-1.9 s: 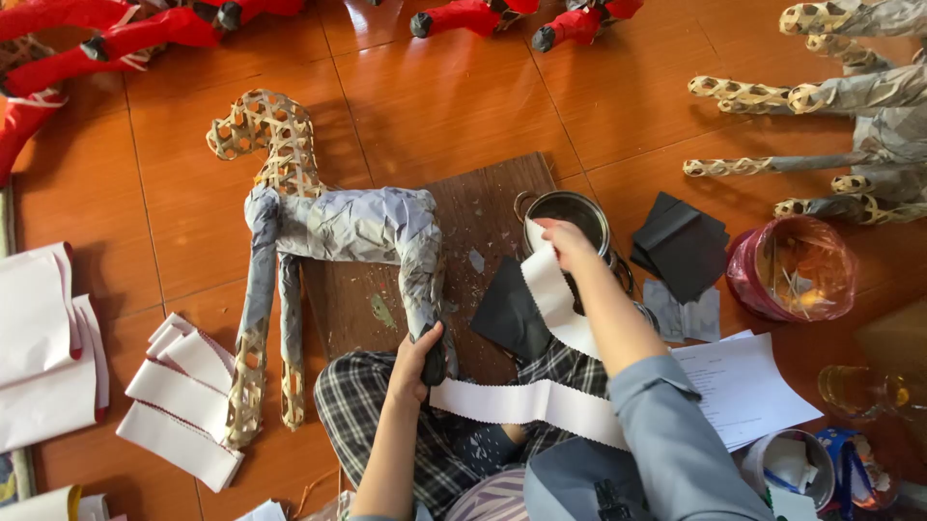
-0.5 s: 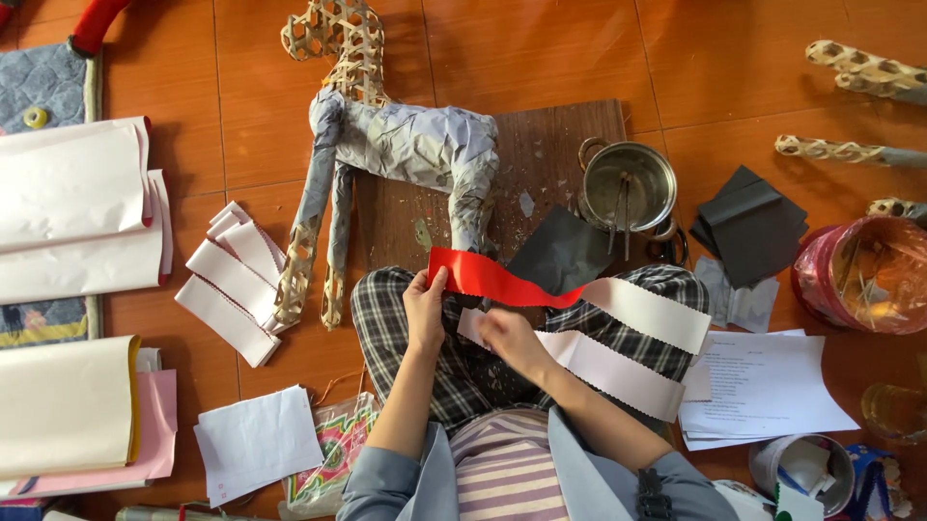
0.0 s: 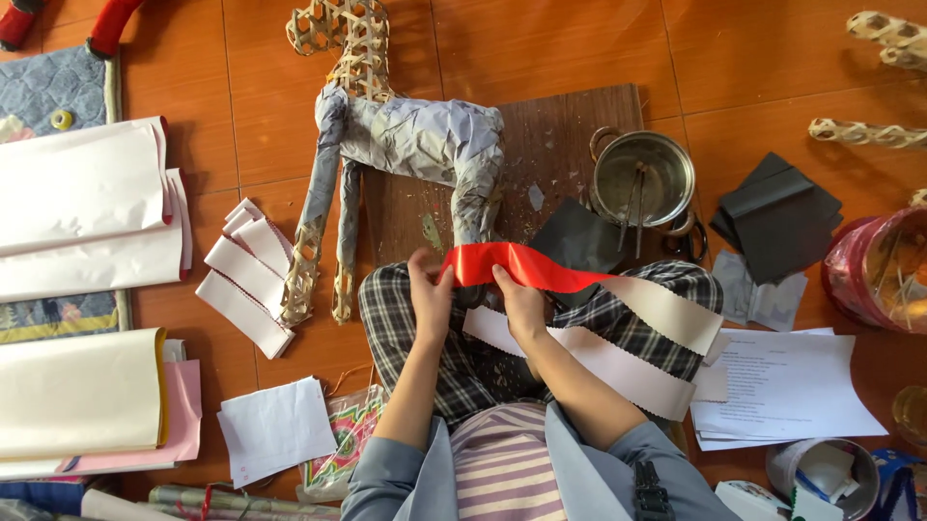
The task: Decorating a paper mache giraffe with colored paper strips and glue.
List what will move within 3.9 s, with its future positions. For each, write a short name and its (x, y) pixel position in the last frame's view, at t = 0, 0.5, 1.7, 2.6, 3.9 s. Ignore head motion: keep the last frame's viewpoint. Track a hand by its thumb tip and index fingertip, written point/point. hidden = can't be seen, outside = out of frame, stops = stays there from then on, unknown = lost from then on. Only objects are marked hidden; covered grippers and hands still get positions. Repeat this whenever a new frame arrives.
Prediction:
red and white paper strip: (572, 281) (570, 274) (565, 247) (559, 244) (420, 229)
left hand: (449, 267)/(430, 250) (489, 272)/(462, 253) (471, 266)/(452, 243) (442, 283)/(476, 286) (393, 212)/(407, 214)
right hand: (497, 267)/(496, 266) (492, 266)/(481, 272) (462, 248)/(460, 252) (455, 240)/(454, 244) (456, 229)/(489, 201)

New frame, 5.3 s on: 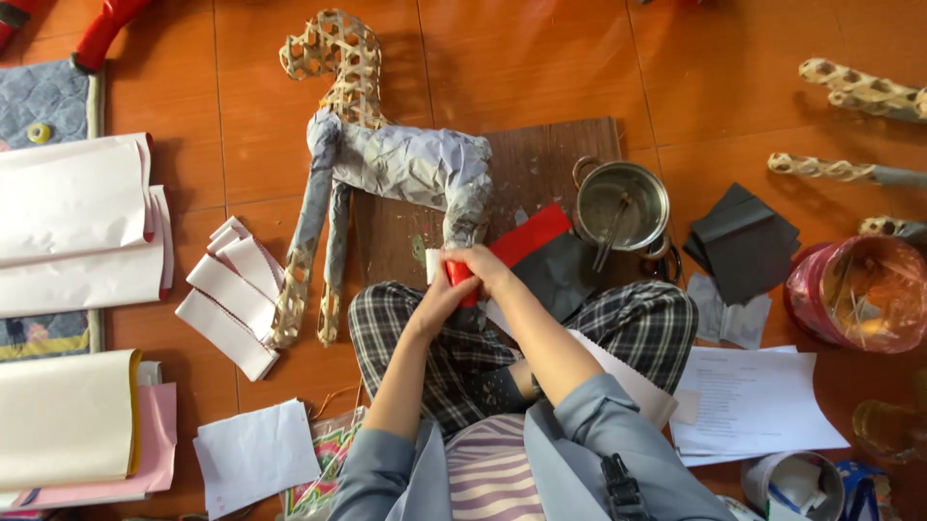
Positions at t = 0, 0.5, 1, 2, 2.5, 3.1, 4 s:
red and white paper strip: (510, 245) (448, 207) (482, 233) (453, 265) (416, 199) (489, 238) (466, 258)
left hand: (474, 277)/(460, 253) (490, 226)/(489, 197) (469, 253)/(460, 235) (477, 262)/(448, 233) (451, 205)/(429, 173) (467, 243)/(472, 238) (475, 257)/(469, 242)
right hand: (442, 252)/(444, 262) (446, 273)/(454, 245) (512, 241)/(510, 236) (446, 232)/(446, 252) (458, 247)/(461, 235) (531, 225)/(532, 216) (457, 197)/(474, 201)

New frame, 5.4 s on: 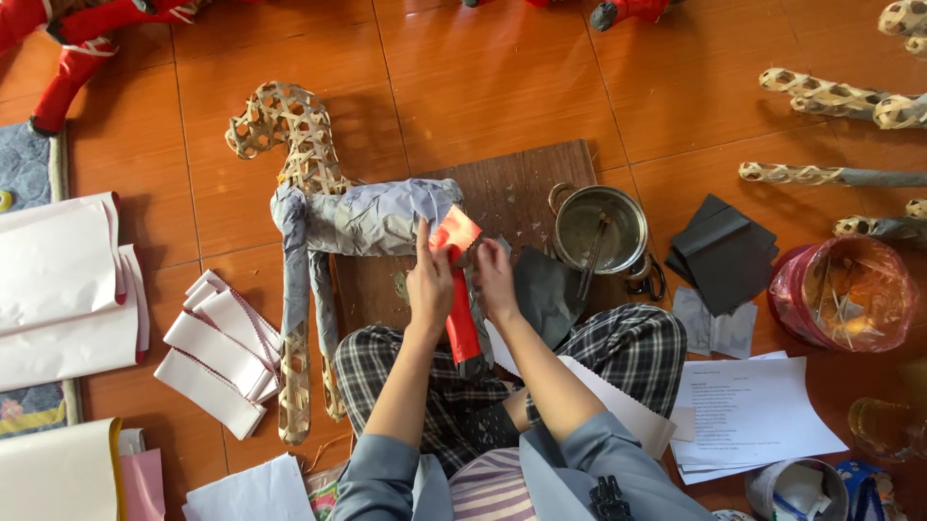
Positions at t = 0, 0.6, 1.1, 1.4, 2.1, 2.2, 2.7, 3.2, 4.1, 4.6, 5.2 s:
paper mache giraffe figure: (365, 219) (365, 215) (362, 223) (367, 224) (375, 225) (372, 223) (370, 230) (360, 230) (378, 210) (410, 145) (405, 147)
red and white paper strip: (458, 282) (452, 269) (451, 276) (455, 277) (463, 289) (462, 287) (457, 289) (449, 288) (508, 183) stops
left hand: (442, 249)/(420, 220) (459, 280)/(428, 262) (460, 285)/(435, 262) (464, 282)/(439, 262) (463, 283)/(446, 262) (464, 284)/(447, 261) (461, 284)/(442, 263) (459, 282)/(440, 262) (286, 368)/(266, 363) (307, 266)/(316, 253) (382, 275)/(397, 261)
right hand: (478, 247)/(477, 243) (467, 220)/(472, 228) (459, 230)/(463, 230) (449, 235)/(462, 238) (458, 226)/(464, 231) (459, 227)/(465, 230) (457, 228)/(466, 231) (458, 237)/(464, 230) (488, 264)/(494, 245) (528, 235)/(500, 227) (492, 344)/(495, 316)

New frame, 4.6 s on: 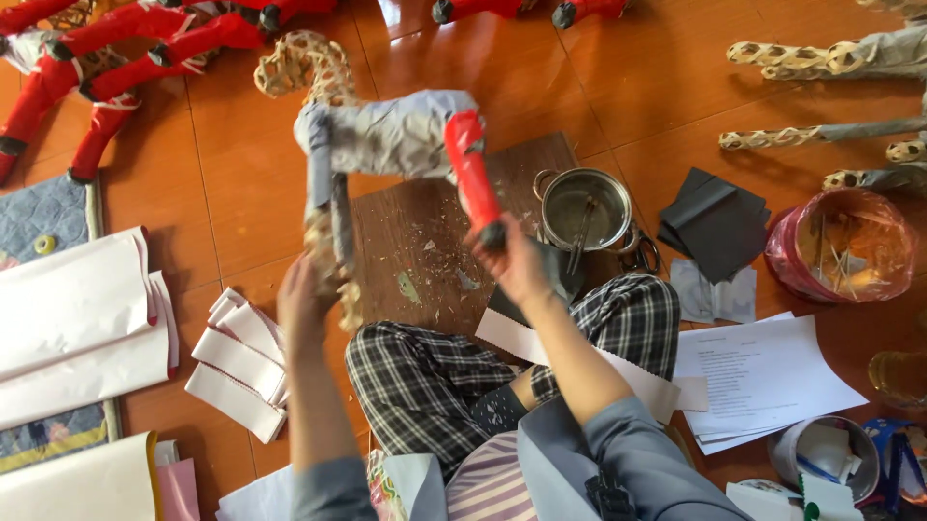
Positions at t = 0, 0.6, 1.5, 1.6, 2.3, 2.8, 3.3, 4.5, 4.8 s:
paper mache giraffe figure: (388, 137) (384, 141) (376, 132) (385, 133) (379, 145) (379, 145) (379, 145) (375, 158) (372, 159)
black paper sheet: (543, 282) (531, 282) (526, 266) (508, 263) (431, 316) (417, 303) (388, 298) (427, 297) (431, 295)
left hand: (305, 261)/(315, 251) (376, 267)/(390, 255) (416, 320)/(425, 305) (419, 317)/(427, 304) (396, 321)/(411, 308) (384, 315)/(409, 300) (403, 302)/(400, 289) (395, 271)/(395, 259) (405, 271)/(402, 257)
right hand: (509, 216)/(484, 214) (492, 335)/(494, 308) (484, 287)/(486, 284) (466, 290)/(469, 283) (455, 299)/(451, 293) (444, 358)/(408, 322) (391, 282)/(396, 274) (404, 275)/(405, 270) (457, 241)/(447, 241)

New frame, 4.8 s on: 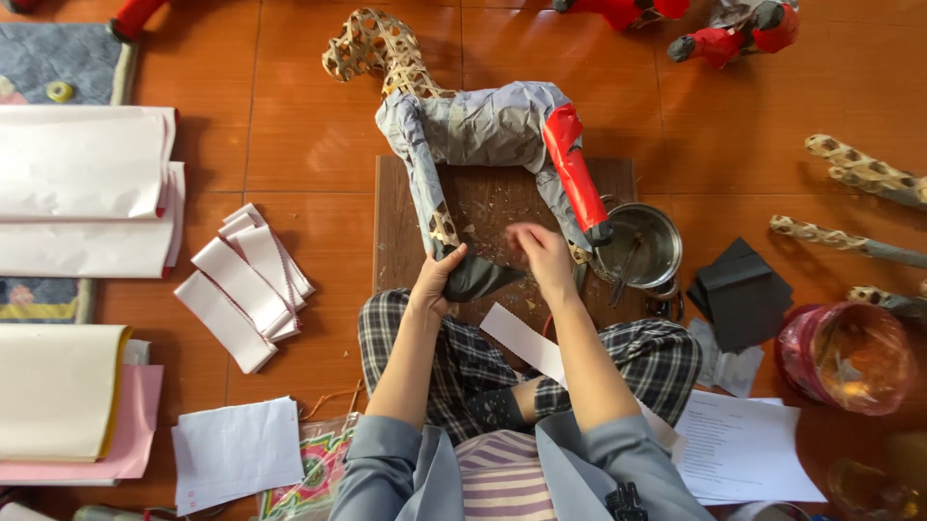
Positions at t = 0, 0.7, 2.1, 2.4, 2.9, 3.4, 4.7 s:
paper mache giraffe figure: (471, 127) (465, 123) (508, 122) (511, 117) (529, 96) (527, 104) (499, 148)
red and white paper strip: (529, 344) (529, 344) (603, 363) (687, 275) (613, 271) (648, 257) (569, 332)
black paper sheet: (475, 276) (458, 272) (475, 274) (473, 272) (480, 263) (475, 268) (465, 307)
left hand: (461, 246)/(454, 231) (461, 243)/(459, 233) (455, 233)/(457, 241) (452, 238)/(456, 234) (452, 239)/(457, 233) (455, 237)/(458, 246) (438, 265)/(442, 271)
right hand: (519, 232)/(509, 230) (471, 257)/(473, 242) (545, 294)/(541, 292) (668, 204)/(667, 205) (601, 227)/(601, 229) (631, 220)/(620, 205) (481, 307)/(479, 280)

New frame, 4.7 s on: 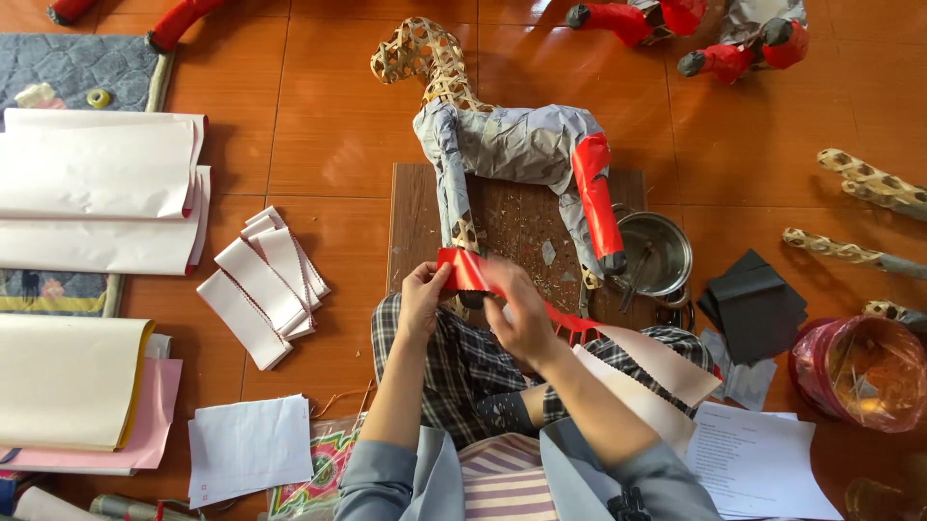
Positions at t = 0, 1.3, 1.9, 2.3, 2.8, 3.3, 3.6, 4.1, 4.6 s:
paper mache giraffe figure: (504, 145) (503, 146) (497, 141) (495, 133) (504, 132) (505, 136) (507, 137) (509, 134) (514, 127)
red and white paper strip: (572, 324) (573, 284) (596, 226) (539, 242) (404, 227) (483, 227) (484, 237) (493, 231) (422, 222)
left hand: (446, 263)/(450, 268) (481, 266)/(465, 255) (482, 271)/(460, 259) (489, 278)/(463, 248) (390, 185)/(379, 175) (476, 256)/(433, 242) (481, 261)/(461, 248) (482, 267)/(468, 249) (411, 203)/(376, 174)
right hand: (485, 299)/(484, 273) (490, 266)/(490, 259) (480, 259)/(472, 256) (455, 244)/(455, 251) (446, 251)/(465, 230) (482, 248)/(478, 248) (513, 249)/(512, 243) (447, 248)/(451, 250) (448, 239)/(447, 236)

